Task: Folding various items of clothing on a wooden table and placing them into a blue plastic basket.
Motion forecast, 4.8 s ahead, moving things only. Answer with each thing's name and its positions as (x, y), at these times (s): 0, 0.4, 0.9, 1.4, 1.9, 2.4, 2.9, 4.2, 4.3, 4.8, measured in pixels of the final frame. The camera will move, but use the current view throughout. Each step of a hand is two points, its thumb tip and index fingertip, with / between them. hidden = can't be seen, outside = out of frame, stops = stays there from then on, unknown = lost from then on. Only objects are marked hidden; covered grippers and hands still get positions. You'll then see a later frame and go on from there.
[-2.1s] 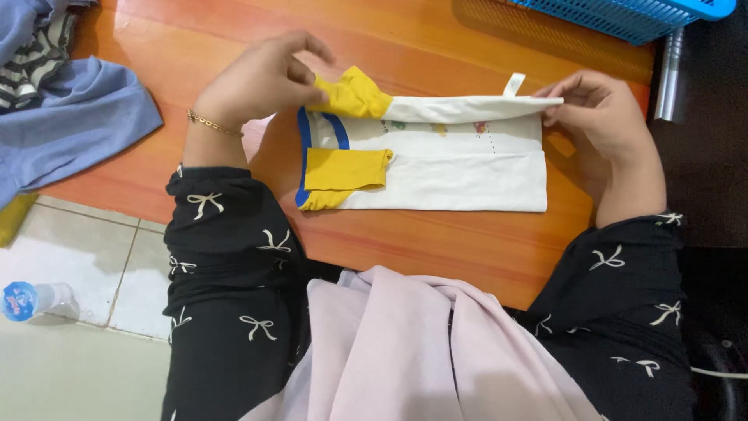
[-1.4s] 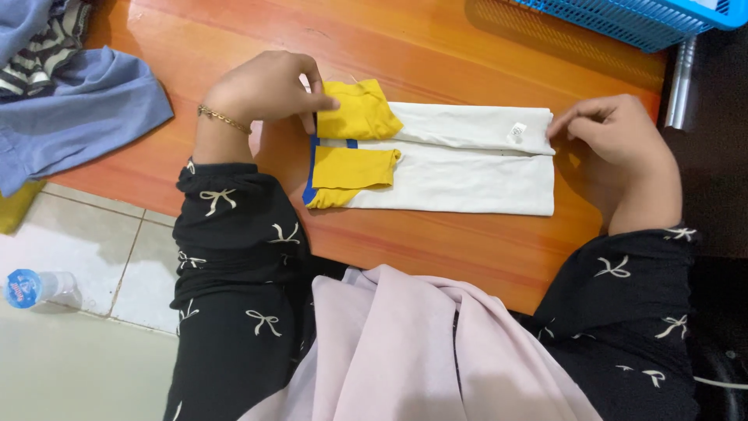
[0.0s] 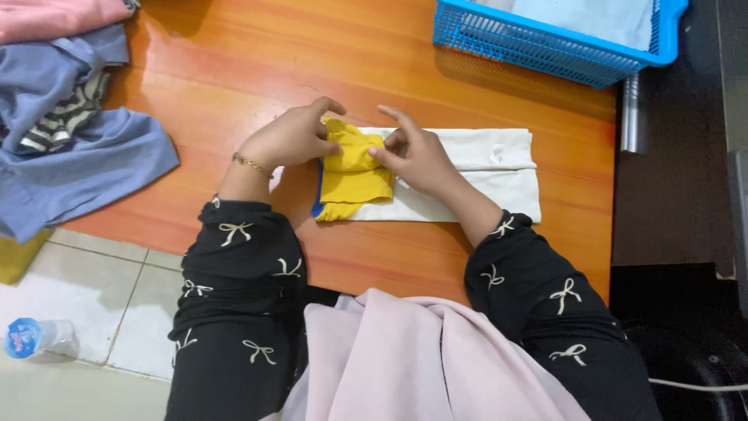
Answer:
white shirt with yellow sleeves: (427, 175) (430, 172) (429, 173) (406, 159) (406, 161) (380, 171) (394, 155) (411, 176) (410, 173) (403, 163)
left hand: (335, 147)/(340, 111) (336, 144)/(339, 115) (326, 130)/(317, 126) (306, 105)/(300, 103) (386, 144)/(381, 110) (405, 150)/(405, 111) (359, 187)/(389, 157) (371, 163)/(345, 107) (369, 154)/(335, 103) (434, 188)/(417, 127)
right hand: (378, 148)/(384, 108) (379, 149)/(380, 113) (375, 150)/(371, 125) (456, 161)/(452, 144) (463, 176)/(468, 161) (402, 237)/(392, 181) (453, 201)/(429, 162) (453, 171)/(471, 123) (457, 167)/(478, 118) (417, 149)/(410, 108)

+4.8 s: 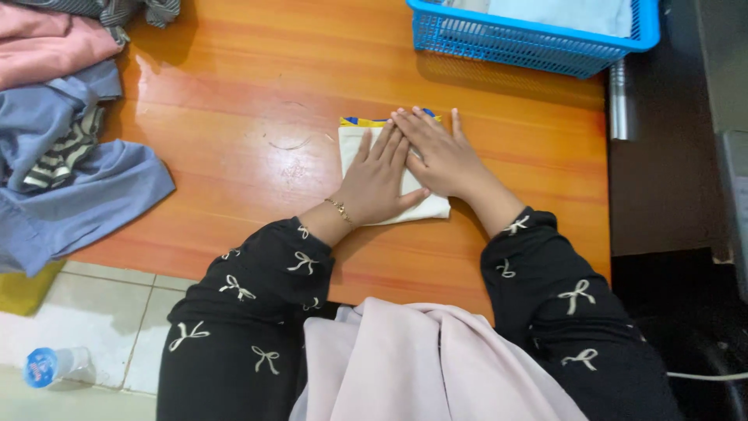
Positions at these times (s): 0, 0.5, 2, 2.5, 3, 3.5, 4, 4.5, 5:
white shirt with yellow sleeves: (394, 168) (408, 153) (423, 174) (431, 178) (445, 154) (442, 146) (448, 144) (461, 153) (471, 154)
left hand: (425, 192)/(405, 132) (445, 245)/(462, 204) (452, 279)/(481, 245) (439, 223)/(457, 181) (377, 141)/(371, 118) (401, 158)/(393, 134) (410, 154)/(392, 120) (419, 160)/(420, 161) (422, 154)/(423, 158)
right hand: (405, 153)/(396, 113) (434, 127)/(423, 107) (411, 152)/(396, 134) (439, 148)/(439, 109) (513, 116)/(530, 121) (480, 138)/(497, 133) (473, 143)/(498, 94) (489, 140)/(499, 105) (510, 132)/(527, 102)

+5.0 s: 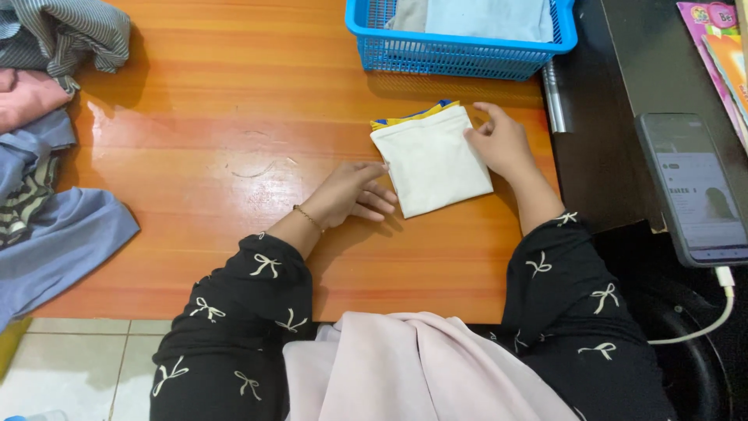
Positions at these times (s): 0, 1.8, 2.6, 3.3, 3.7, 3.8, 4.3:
white shirt with yellow sleeves: (432, 159) outside (452, 39) stops
pink garment: (28, 96) (28, 96) (28, 96) (28, 96) (28, 96) outside outside
left hand: (384, 165)/(387, 168) outside (378, 107)/(413, 83) (168, 39)/(115, 10) unknown

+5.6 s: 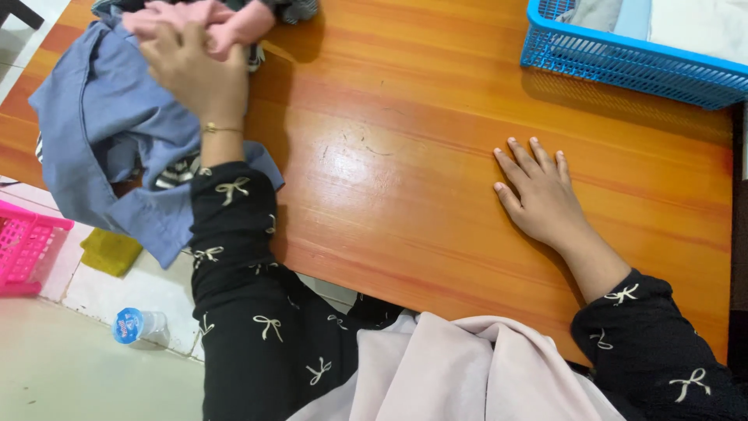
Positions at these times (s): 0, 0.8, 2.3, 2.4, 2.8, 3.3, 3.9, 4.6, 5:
pink garment: (205, 26) (320, 78) (321, 89) (339, 98) (458, 153) (476, 154) (501, 149) (494, 160) (504, 163)
blue garment: (129, 129) (129, 129) hidden hidden (138, 115) (336, 139) stops
left hand: (225, 48)/(206, 31) (300, 191)/(253, 139) unknown
right hand: (498, 186)/(500, 150) (499, 184)/(502, 148) (367, 120)/(366, 115) (404, 125)/(398, 121) (577, 164)/(571, 170) (527, 184)/(551, 145) (526, 178)/(543, 143) (614, 169)/(610, 142) outside

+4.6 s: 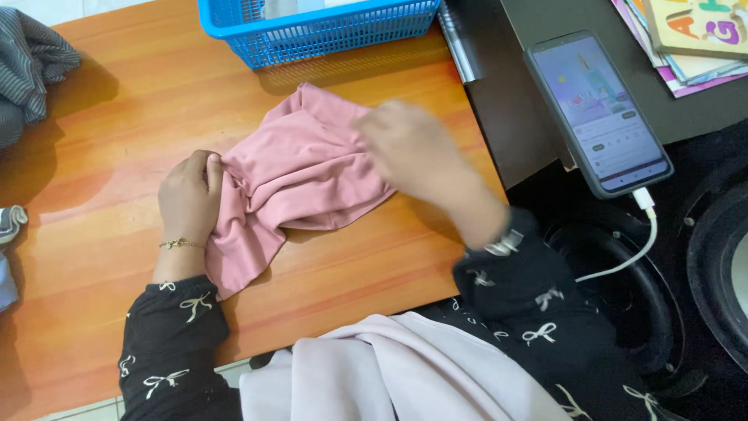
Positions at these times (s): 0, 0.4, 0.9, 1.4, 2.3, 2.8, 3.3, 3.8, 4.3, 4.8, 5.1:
left hand: (214, 156)/(214, 163) (217, 158)/(216, 164) (216, 159)/(215, 164) (216, 160)/(216, 166) (224, 162)/(224, 165) (229, 163)/(226, 164) stops
right hand: (375, 148)/(359, 128) (699, 113)/(677, 74) (673, 115)/(664, 63) (635, 124)/(607, 68) (319, 179)/(306, 152) (350, 115)/(349, 124) (339, 135)/(343, 142) (336, 138)/(344, 148) stops

